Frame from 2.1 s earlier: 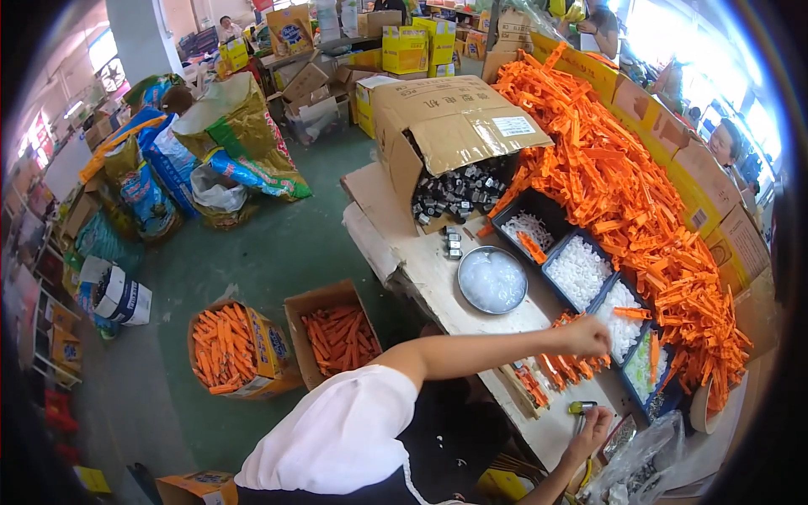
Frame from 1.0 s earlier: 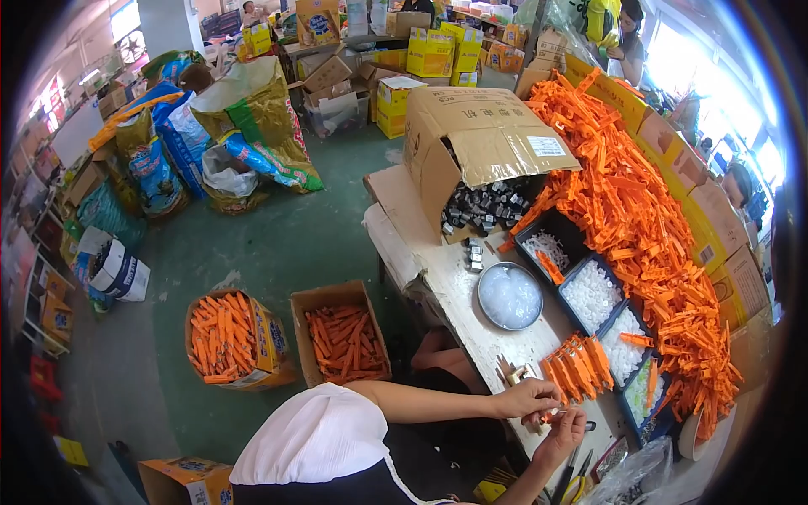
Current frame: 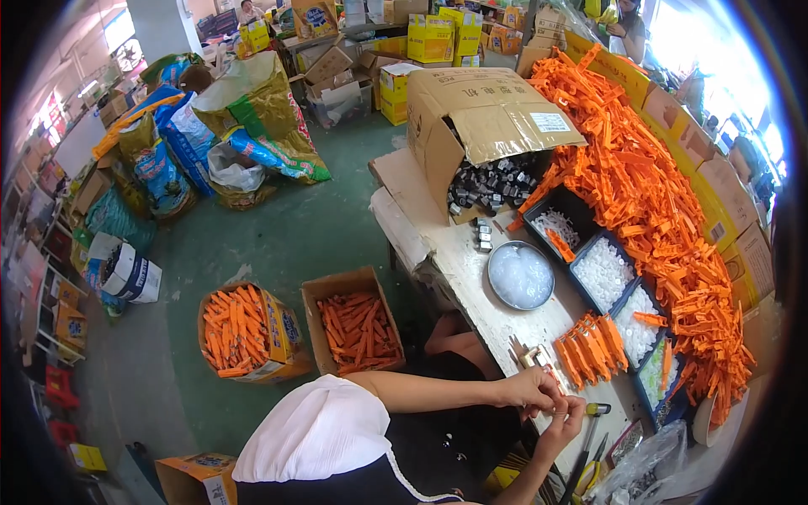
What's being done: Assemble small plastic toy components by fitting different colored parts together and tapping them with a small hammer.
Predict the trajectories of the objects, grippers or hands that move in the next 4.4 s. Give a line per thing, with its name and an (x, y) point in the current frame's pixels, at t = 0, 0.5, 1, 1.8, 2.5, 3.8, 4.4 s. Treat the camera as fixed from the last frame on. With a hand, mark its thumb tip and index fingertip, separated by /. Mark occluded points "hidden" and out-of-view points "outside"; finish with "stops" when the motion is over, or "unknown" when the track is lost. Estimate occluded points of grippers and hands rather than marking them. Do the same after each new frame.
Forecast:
small white plastic gear: (564, 396) (562, 390) (559, 384) (543, 370) hidden hidden hidden
left hand: (553, 405)/(555, 407) (552, 402)/(552, 404) (559, 377)/(558, 382) (533, 375)/(547, 366) (533, 368)/(536, 363) (655, 379)/(655, 377) (560, 401)/(564, 398)
right hand: (565, 400)/(563, 409) (559, 402)/(558, 404) (562, 391)/(569, 387) (545, 381)/(550, 376) (609, 425)/(611, 424) (628, 446)/(628, 443) (586, 401)/(586, 396)

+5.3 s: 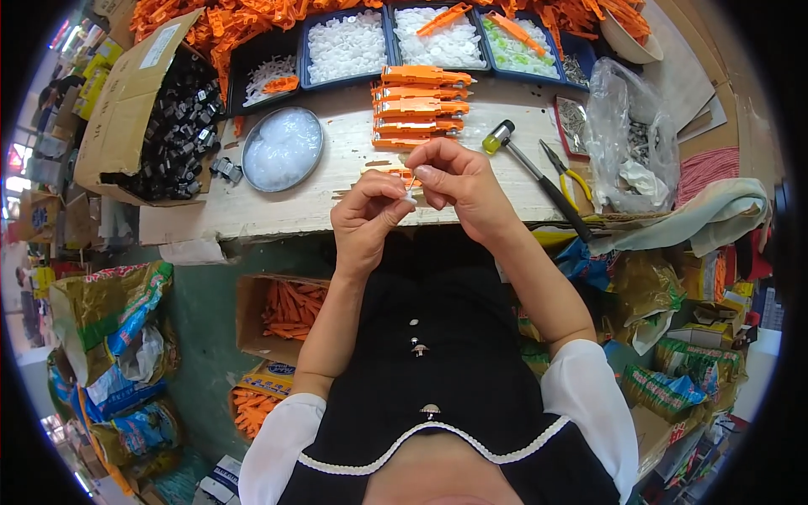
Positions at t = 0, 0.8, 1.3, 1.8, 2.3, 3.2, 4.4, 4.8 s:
small white plastic gear: (410, 198) (422, 212) (426, 207) (421, 186) (399, 178) hidden hidden hidden
left hand: (410, 207)/(400, 194) (420, 223)/(415, 213) (420, 216)/(416, 191) (418, 193)/(413, 170) (399, 184)/(397, 172) (405, 187)/(403, 181) (337, 126)/(333, 110) (260, 99)/(259, 93)
right hand: (417, 171)/(413, 165) (428, 191)/(423, 184) (431, 200)/(425, 195) (435, 193)/(435, 183) (430, 180)/(432, 174) (427, 179)/(421, 175) (621, 172)/(619, 162) (624, 171)/(622, 168)

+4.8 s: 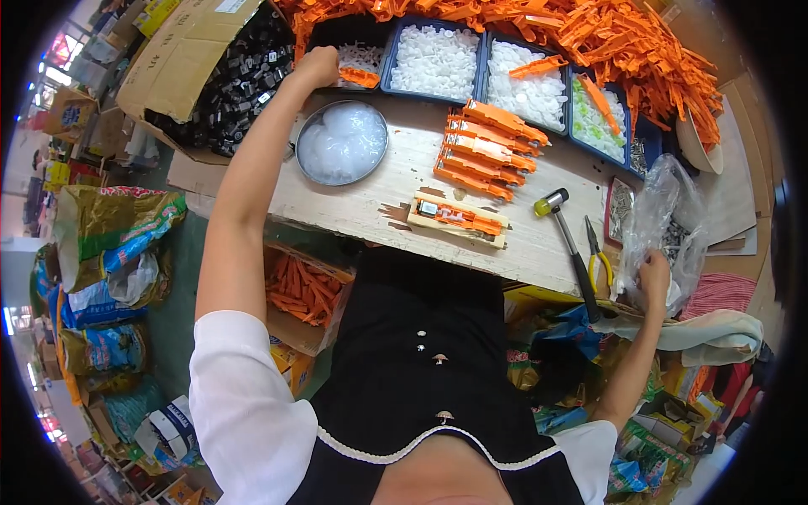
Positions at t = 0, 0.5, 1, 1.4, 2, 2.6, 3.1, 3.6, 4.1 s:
small gray metal strip: hidden hidden hidden hidden hidden hidden (571, 214) (529, 210) (450, 218)
left hand: (332, 78)/(333, 70) (329, 55)/(333, 51) (329, 37)/(336, 30) (325, 48)/(324, 34) (314, 108)/(311, 97) (318, 158)/(314, 153) (332, 172)/(332, 169) (336, 171)/(337, 169) (389, 198)/(387, 188)
right hand: (649, 263)/(648, 258) (648, 256)/(648, 251) (652, 252)/(658, 243) (642, 244)/(652, 238) (662, 244)/(666, 240) (646, 206)/(649, 190) (586, 223)/(585, 206) (545, 220)/(544, 206) (469, 226)/(468, 214)

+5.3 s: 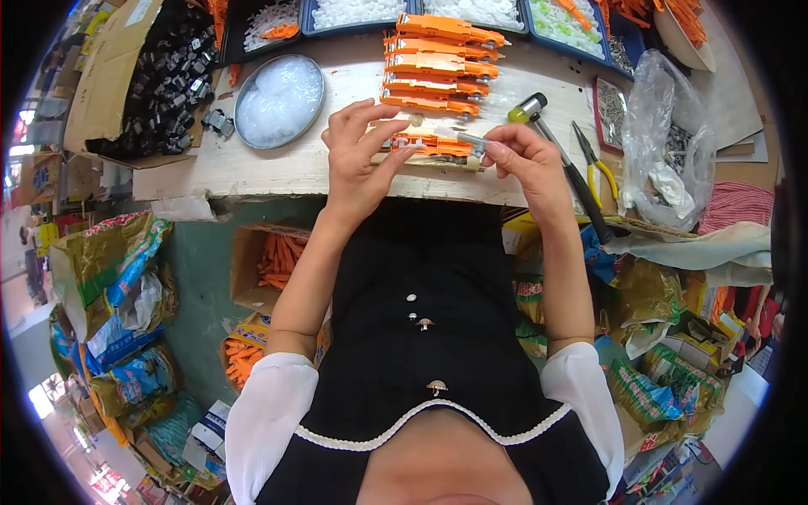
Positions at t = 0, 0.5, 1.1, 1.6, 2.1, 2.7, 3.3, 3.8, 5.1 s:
small yellow-faced hammer: (568, 168) (568, 168) (568, 168) (568, 168) (568, 168) (568, 168) (568, 168) (512, 154) (455, 157)
orange plastic cover shell: (574, 13) (574, 13) (574, 13) (574, 13) outside (398, 138) (426, 141) (405, 139) (405, 139)
small gray metal strip: (472, 140) (450, 143) (447, 149) (451, 148) (451, 148) hidden hidden hidden hidden
left hand: (412, 152)/(409, 130) (416, 151)/(414, 136) (417, 149)/(416, 146) (411, 157)/(412, 152) (414, 153)/(413, 146) (385, 158)/(377, 119) (379, 153)/(407, 134) (375, 149)/(423, 144) (382, 143)/(407, 96)
right hand: (489, 146)/(482, 141) (469, 141)/(467, 142) (473, 149)/(481, 148) (546, 40)/(550, 36) outside (428, 148)/(413, 127) (477, 137)/(477, 110) (511, 157)/(515, 143) (454, 151)/(463, 149)

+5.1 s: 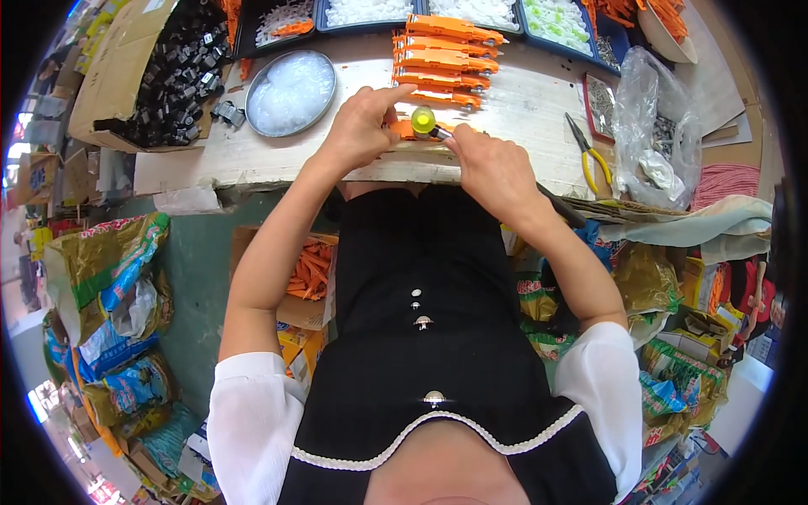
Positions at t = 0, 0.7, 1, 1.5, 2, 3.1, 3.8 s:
small yellow-faced hammer: (461, 143) (438, 121) (424, 114) (537, 123) (543, 132) hidden (562, 156)
orange plastic toy body: (417, 134) (417, 134) (417, 134) (437, 135) (456, 33) hidden (458, 32)
orange plastic cover shell: (414, 129) (414, 129) (414, 129) (437, 133) (455, 32) hidden (458, 29)
orange plastic half shell: (294, 28) (294, 28) (294, 28) (294, 28) (294, 28) outside (430, 140)
left hand: (390, 134)/(413, 90) (446, 179)/(455, 158) (443, 181)/(452, 161) (420, 151)/(429, 132) (434, 56)/(446, 47) (243, 133)/(232, 121) (250, 131)/(239, 126)
right hand: (459, 137)/(467, 137) (441, 111)/(452, 111) (427, 114)/(438, 113) (531, 123)/(534, 125) (542, 109)/(544, 94) outside (427, 148)/(434, 143)

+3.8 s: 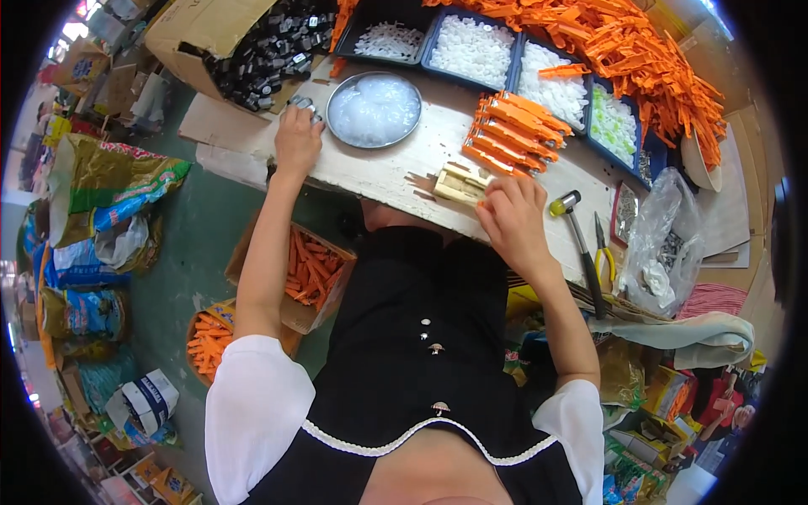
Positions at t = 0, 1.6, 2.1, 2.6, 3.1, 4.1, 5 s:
small black and silver motor: (303, 109) (467, 183) (462, 183) stops
small white plastic gear: hidden hidden hidden hidden hidden (487, 99) (478, 219)
left hand: (321, 125)/(313, 116) (458, 172)/(452, 172) (454, 177)/(446, 173) (479, 65)/(468, 50) (470, 46)/(468, 43) (484, 98)/(490, 91) (479, 225)/(488, 203)
right hand: (482, 207)/(490, 206) (486, 186)/(483, 179) (538, 180)/(535, 173) (621, 217)/(623, 211) (623, 212)/(623, 210) (628, 210)/(628, 206) (501, 223)/(500, 215)

